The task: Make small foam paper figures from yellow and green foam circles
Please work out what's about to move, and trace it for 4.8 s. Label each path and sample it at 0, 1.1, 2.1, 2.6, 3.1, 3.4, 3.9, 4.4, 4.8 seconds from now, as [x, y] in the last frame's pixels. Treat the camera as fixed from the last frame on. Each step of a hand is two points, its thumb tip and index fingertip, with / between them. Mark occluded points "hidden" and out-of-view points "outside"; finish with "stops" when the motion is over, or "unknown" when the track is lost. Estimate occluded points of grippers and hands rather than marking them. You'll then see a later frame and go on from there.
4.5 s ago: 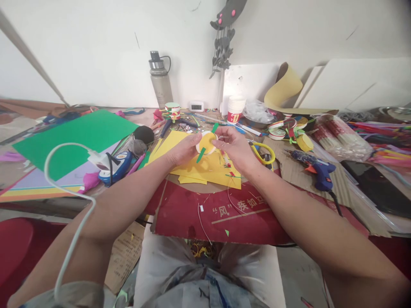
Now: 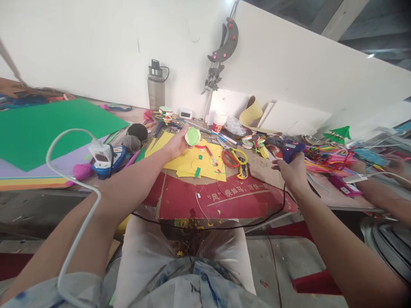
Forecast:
small paper cup with light green foam top: [193, 136] [196, 140] [195, 137] [198, 141] [199, 142] [200, 142] [198, 140] [197, 137] [196, 137]
blue hot glue gun: [289, 150] [216, 142] [218, 142] [216, 142] [217, 141] [216, 141] [216, 143] [219, 142] [219, 142]
left hand: [187, 120]/[197, 130] [191, 124]/[204, 133] [188, 122]/[203, 130] [192, 125]/[206, 134] [194, 125]/[208, 134] [194, 127]/[208, 136] [191, 123]/[207, 132] [187, 120]/[204, 130] [187, 120]/[203, 131]
right hand: [269, 158]/[277, 150] [212, 154]/[211, 142] stops

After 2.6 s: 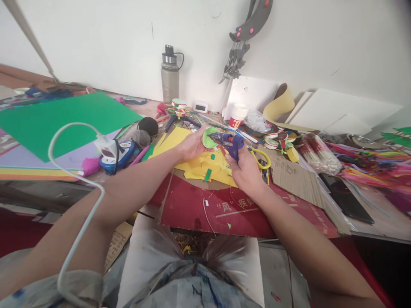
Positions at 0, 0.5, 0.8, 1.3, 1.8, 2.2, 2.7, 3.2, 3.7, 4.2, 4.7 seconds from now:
blue hot glue gun: [232, 142] [234, 140] [233, 140] [231, 143] [235, 141] [235, 141] [238, 141] [239, 141] [234, 144] [234, 142] [242, 144]
left hand: [206, 119]/[221, 129] [207, 119]/[223, 130] [207, 121]/[223, 132] [204, 117]/[222, 128] [200, 113]/[218, 125] [200, 113]/[218, 126] [203, 116]/[220, 127] [208, 119]/[224, 131] [199, 111]/[217, 119] [208, 117]/[224, 129] [202, 114]/[219, 127]
right hand: [227, 155]/[226, 140] [227, 154]/[226, 142] [227, 154]/[227, 141] [227, 156]/[226, 142] [228, 155]/[228, 138] [229, 155]/[229, 139] [231, 154]/[232, 137] [230, 154]/[231, 135] [227, 157]/[227, 141] [227, 155]/[227, 138] [233, 155]/[234, 137]

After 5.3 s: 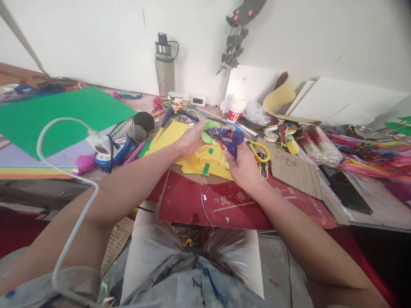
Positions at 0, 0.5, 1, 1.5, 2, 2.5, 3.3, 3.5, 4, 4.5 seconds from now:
yellow foam circle with two green strips: [209, 160] [209, 160] [209, 160] [209, 160] [210, 157] [216, 141] [219, 143] [219, 142] [220, 143] [218, 138]
small paper cup with light green foam top: [210, 132] [201, 124] [202, 125] [200, 126] [202, 126] [210, 133] [213, 138] [214, 138] [215, 139] [214, 135]
blue hot glue gun: [231, 137] [291, 140] [304, 162] [306, 169] stops
left hand: [202, 108]/[219, 121] [191, 105]/[208, 114] [191, 104]/[209, 115] [190, 106]/[208, 118] [193, 106]/[210, 119] [211, 117]/[224, 131] [222, 145]/[222, 145] [224, 148]/[222, 146] [225, 151]/[223, 148] [222, 143]/[224, 138]
right hand: [224, 151]/[222, 135] [275, 149]/[280, 150] [299, 162]/[301, 167] [210, 164]/[211, 155] [213, 152]/[217, 153] [220, 136]/[224, 138] [226, 138]/[223, 139] [227, 138]/[223, 139] [226, 139]/[223, 140] [222, 142]/[226, 137]

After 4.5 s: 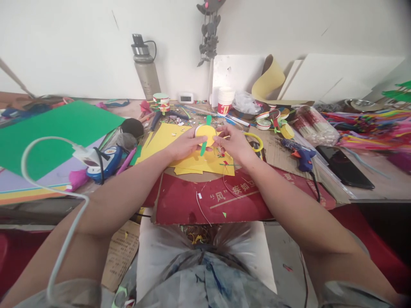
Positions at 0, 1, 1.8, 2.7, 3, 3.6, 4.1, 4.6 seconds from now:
left hand: [211, 139]/[214, 134] [214, 140]/[209, 133] [214, 140]/[210, 134] [213, 133]/[211, 138] [214, 136]/[213, 141] [214, 136]/[214, 138] [216, 134]/[210, 135] [216, 134]/[204, 139]
right hand: [212, 138]/[216, 132] [210, 138]/[215, 137] [209, 139]/[215, 138] [206, 134]/[217, 139] [208, 134]/[219, 139] [206, 131]/[217, 136] [209, 135]/[215, 135] [209, 130]/[214, 135]

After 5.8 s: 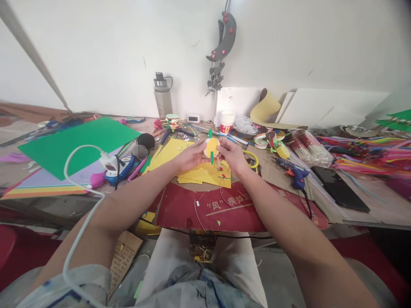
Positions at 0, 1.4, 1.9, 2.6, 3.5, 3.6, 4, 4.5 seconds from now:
yellow foam circle with two green strips: [212, 147] [209, 149] [206, 146] [203, 143] [203, 146] [203, 145] stops
small paper cup with light green foam top: [210, 148] [206, 151] [203, 148] [200, 145] stops
left hand: [209, 141]/[215, 143] [205, 147]/[215, 139] [202, 148]/[212, 136] [200, 142]/[207, 132] [208, 146]/[208, 143] [207, 146]/[207, 142] [202, 138]/[204, 137] [205, 136]/[205, 129]
right hand: [212, 145]/[215, 144] [214, 144]/[214, 146] [218, 143]/[219, 142] [225, 139]/[223, 141] unknown

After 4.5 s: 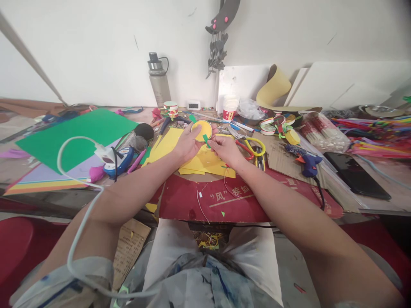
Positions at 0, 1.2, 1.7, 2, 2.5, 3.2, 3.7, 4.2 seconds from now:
yellow foam circle with two green strips: [202, 131] [208, 132] [202, 132] [206, 135] [215, 142] [206, 138] [203, 135] [189, 126]
small paper cup with light green foam top: [200, 133] [207, 134] [200, 133] [205, 135] [211, 140] [204, 139] [201, 136] [189, 129]
left hand: [205, 123]/[205, 116] [210, 125]/[211, 124] [206, 131]/[205, 127] [211, 135]/[211, 131] [220, 142]/[220, 141] [210, 138]/[210, 133] [206, 136]/[206, 130] [188, 122]/[190, 120]
right hand: [205, 140]/[213, 149] [206, 134]/[211, 142] [209, 135]/[215, 140] [217, 131]/[220, 135] [214, 135]/[220, 138] [214, 134]/[219, 135] [222, 132]/[223, 133] [232, 126]/[232, 126]

